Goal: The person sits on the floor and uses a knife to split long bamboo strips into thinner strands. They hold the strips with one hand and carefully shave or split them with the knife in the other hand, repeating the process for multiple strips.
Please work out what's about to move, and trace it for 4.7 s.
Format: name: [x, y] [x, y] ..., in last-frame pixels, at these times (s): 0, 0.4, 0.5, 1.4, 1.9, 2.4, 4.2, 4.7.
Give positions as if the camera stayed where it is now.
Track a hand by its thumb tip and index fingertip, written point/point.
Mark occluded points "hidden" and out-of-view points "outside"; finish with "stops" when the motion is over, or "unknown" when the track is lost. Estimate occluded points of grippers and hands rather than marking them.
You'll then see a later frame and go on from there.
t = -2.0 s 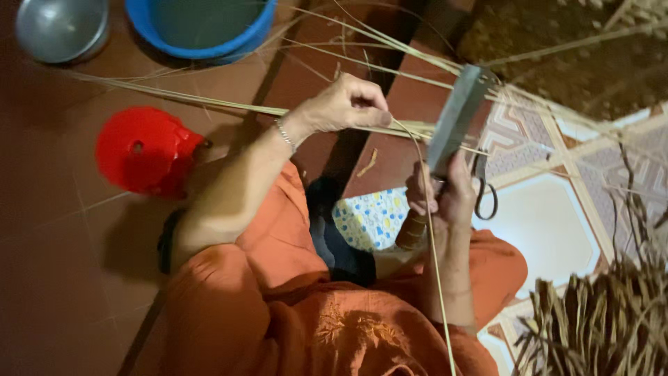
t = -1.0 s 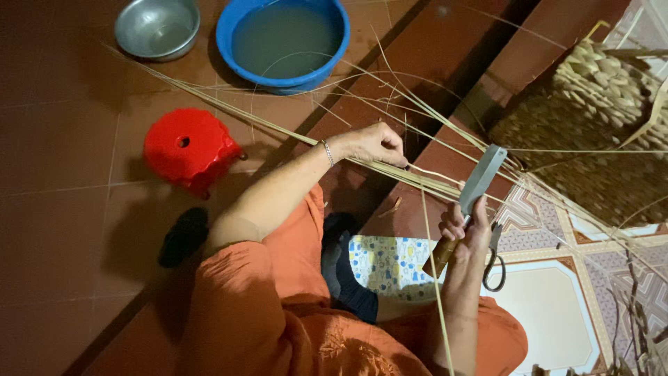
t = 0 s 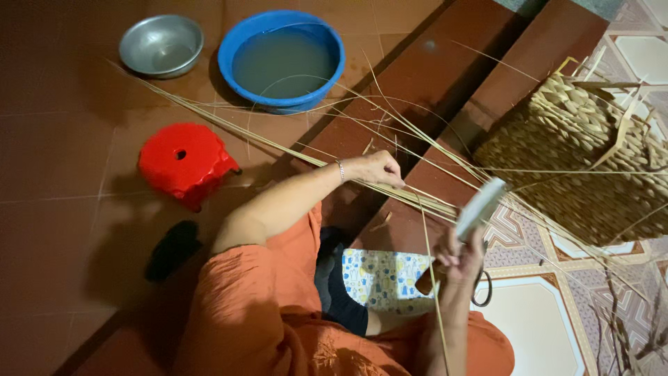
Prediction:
wooden-handled knife: [466, 228] [420, 223] [419, 222] [418, 222] [423, 218] [415, 219] [406, 248] [406, 248]
long bamboo strip: [426, 230] [432, 241] [431, 241] [429, 239] [442, 208] [403, 177] [337, 165] [351, 216]
left hand: [399, 188]/[392, 188] [409, 205]/[391, 194] [407, 203]/[389, 192] [395, 194]/[397, 187] [392, 163]/[384, 172] [390, 168]/[388, 169] [142, 123]/[141, 119] unknown
right hand: [478, 223]/[451, 211] [430, 216]/[416, 216] [431, 215]/[416, 218] [429, 206]/[415, 215] [439, 208]/[419, 218] [430, 207]/[410, 215] [535, 254]/[529, 248] [511, 252]/[500, 243]

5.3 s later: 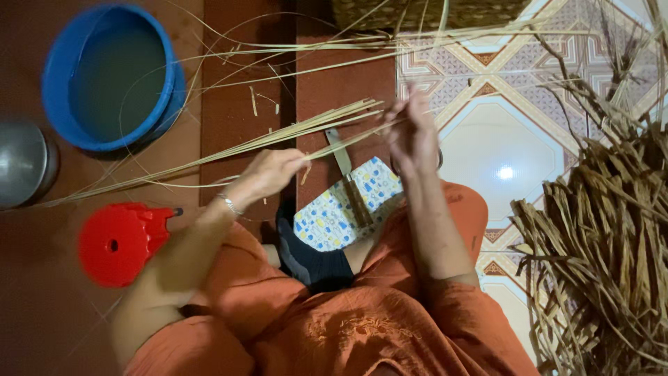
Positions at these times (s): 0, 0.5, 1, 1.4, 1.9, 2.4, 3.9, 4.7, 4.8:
long bamboo strip: [350, 141] [363, 148] [374, 147] [390, 137] [403, 136] [423, 134] [430, 111] [402, 105] [394, 104]
left hand: [301, 165]/[305, 171] [261, 174]/[263, 176] [241, 172]/[241, 175] [271, 126]/[283, 116] [378, 27]/[365, 8] [396, 66]/[388, 46] [407, 133]/[407, 119] [301, 131]/[301, 129] [285, 129]/[285, 128]
right hand: [415, 98]/[406, 86] [508, 97]/[500, 78] [517, 104]/[513, 76] [532, 91]/[524, 75] [511, 88]/[489, 78] [494, 90]/[478, 78] [470, 82]/[457, 74] [495, 79]/[486, 77] [493, 79]/[486, 79]

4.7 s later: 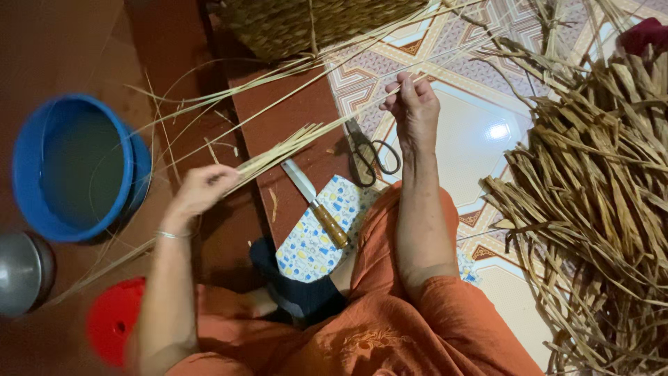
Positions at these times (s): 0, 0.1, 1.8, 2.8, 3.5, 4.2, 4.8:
wooden-handled knife: [314, 203] [314, 203] [314, 203] [314, 203] [319, 188] [337, 146] [302, 173]
long bamboo strip: [329, 127] [321, 128] [316, 54] hidden hidden hidden hidden
long bamboo strip: hidden hidden hidden hidden [255, 151] [202, 171] [228, 222]
left hand: [240, 179]/[242, 175] [224, 181]/[226, 178] [167, 130]/[162, 106] [284, 140]/[277, 141] [283, 139]/[284, 132] [228, 147]/[235, 158] [306, 184]/[298, 178]
right hand: [408, 80]/[401, 78] [408, 79]/[404, 79] [426, 59]/[426, 47] [328, 118]/[337, 121] [318, 188]/[322, 170] [345, 136]/[342, 131] [305, 169]/[299, 155]

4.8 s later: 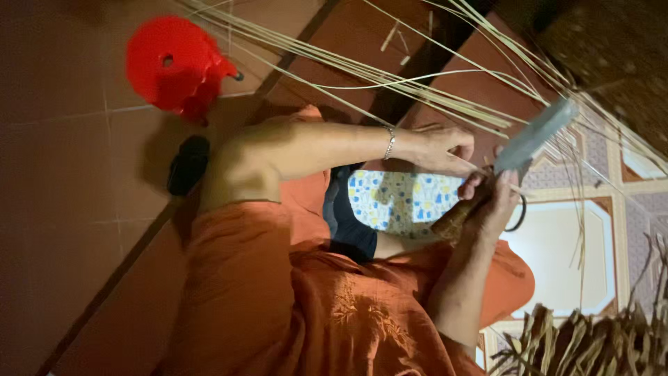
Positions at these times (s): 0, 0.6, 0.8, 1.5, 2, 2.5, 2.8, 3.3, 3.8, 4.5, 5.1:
wooden-handled knife: [506, 167] [511, 167] [508, 159] [506, 158] [509, 154] [517, 154] [525, 157] [531, 166] [536, 198] [498, 120] [551, 157]
long bamboo strip: [376, 119] [374, 121] [373, 117] [377, 121] [370, 121] [390, 129] [390, 128] [373, 125] [413, 111] [377, 95] [381, 95]
thin split bamboo strands: [501, 57] [482, 59] [500, 51] [479, 44] outside outside [519, 23] [524, 63] stops
left hand: [468, 169]/[462, 155] [379, 47]/[376, 35] [411, 16]/[410, 3] [407, 13]/outside outside outside outside [423, 18]/outside [414, 108]/[398, 107] [477, 138]/[482, 122] [491, 131]/[488, 132]
right hand: [510, 168]/[501, 148] [501, 180]/[504, 155] [498, 176]/[502, 152] [497, 179]/[502, 158] [495, 180]/[501, 155] [502, 180]/[507, 158] [504, 185]/[512, 158] [521, 185]/[515, 162] [557, 193]/[547, 178] [469, 134]/[479, 123] [541, 165]/[505, 148]

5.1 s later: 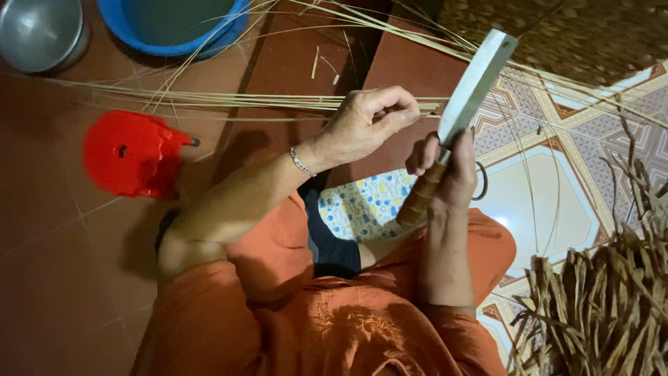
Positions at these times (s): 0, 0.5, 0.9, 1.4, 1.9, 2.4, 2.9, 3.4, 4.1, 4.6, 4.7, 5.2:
wooden-handled knife: [457, 125] [455, 151] [458, 156] [457, 159] [455, 158] [453, 166] [471, 160] [457, 161] [503, 158] [437, 157] [450, 154] [425, 162]
long bamboo strip: [308, 118] [311, 126] [311, 128] [310, 129] [310, 130] [311, 134] [312, 134] [319, 136] [360, 135] [372, 143] [381, 142] [405, 154]
left hand: [414, 116]/[414, 118] [425, 135]/[424, 131] [425, 137]/[424, 134] [427, 141]/[426, 138] [430, 144]/[423, 145] [432, 150]/[424, 150] [415, 148]/[411, 151] [420, 154]/[411, 153] [398, 143]/[389, 147] [410, 150]/[399, 151] [404, 149]/[395, 149] [399, 158]/[392, 160]
right hand: [473, 131]/[438, 126] [477, 162]/[430, 145] [477, 165]/[436, 132] [478, 170]/[436, 138] [472, 170]/[434, 136] [472, 174]/[432, 150] [491, 172]/[443, 135] [472, 172]/[425, 146] [524, 169]/[475, 135] [457, 170]/[416, 140] [476, 170]/[435, 139] [446, 172]/[402, 155]

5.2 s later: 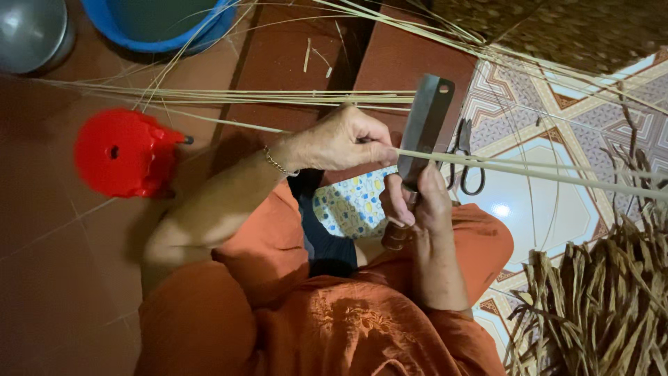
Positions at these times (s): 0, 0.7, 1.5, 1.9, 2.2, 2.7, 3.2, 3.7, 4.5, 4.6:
wooden-handled knife: [415, 159] [437, 151] [448, 146] [435, 148] [404, 151] [469, 143] [451, 144] [549, 161] [532, 178] [537, 174]
long bamboo strip: [397, 151] [386, 139] [386, 126] [380, 129] [395, 138] [378, 122] [435, 135] [472, 132] [500, 158] [504, 155]
left hand: [391, 156]/[384, 158] [379, 140]/[369, 143] [377, 132]/[372, 123] [371, 132]/[355, 136] [390, 140]/[387, 118] [365, 123]/[359, 126] [433, 136]/[412, 137] [439, 127]/[427, 133] [487, 155]/[469, 160] [492, 153]/[474, 158]
right hand: [436, 169]/[393, 153] [460, 163]/[422, 132] [472, 151]/[432, 128] [457, 152]/[415, 132] [419, 151]/[384, 132] [484, 153]/[440, 123] [473, 150]/[429, 128] [570, 168]/[528, 142] [552, 185]/[511, 160] [555, 183]/[517, 158]

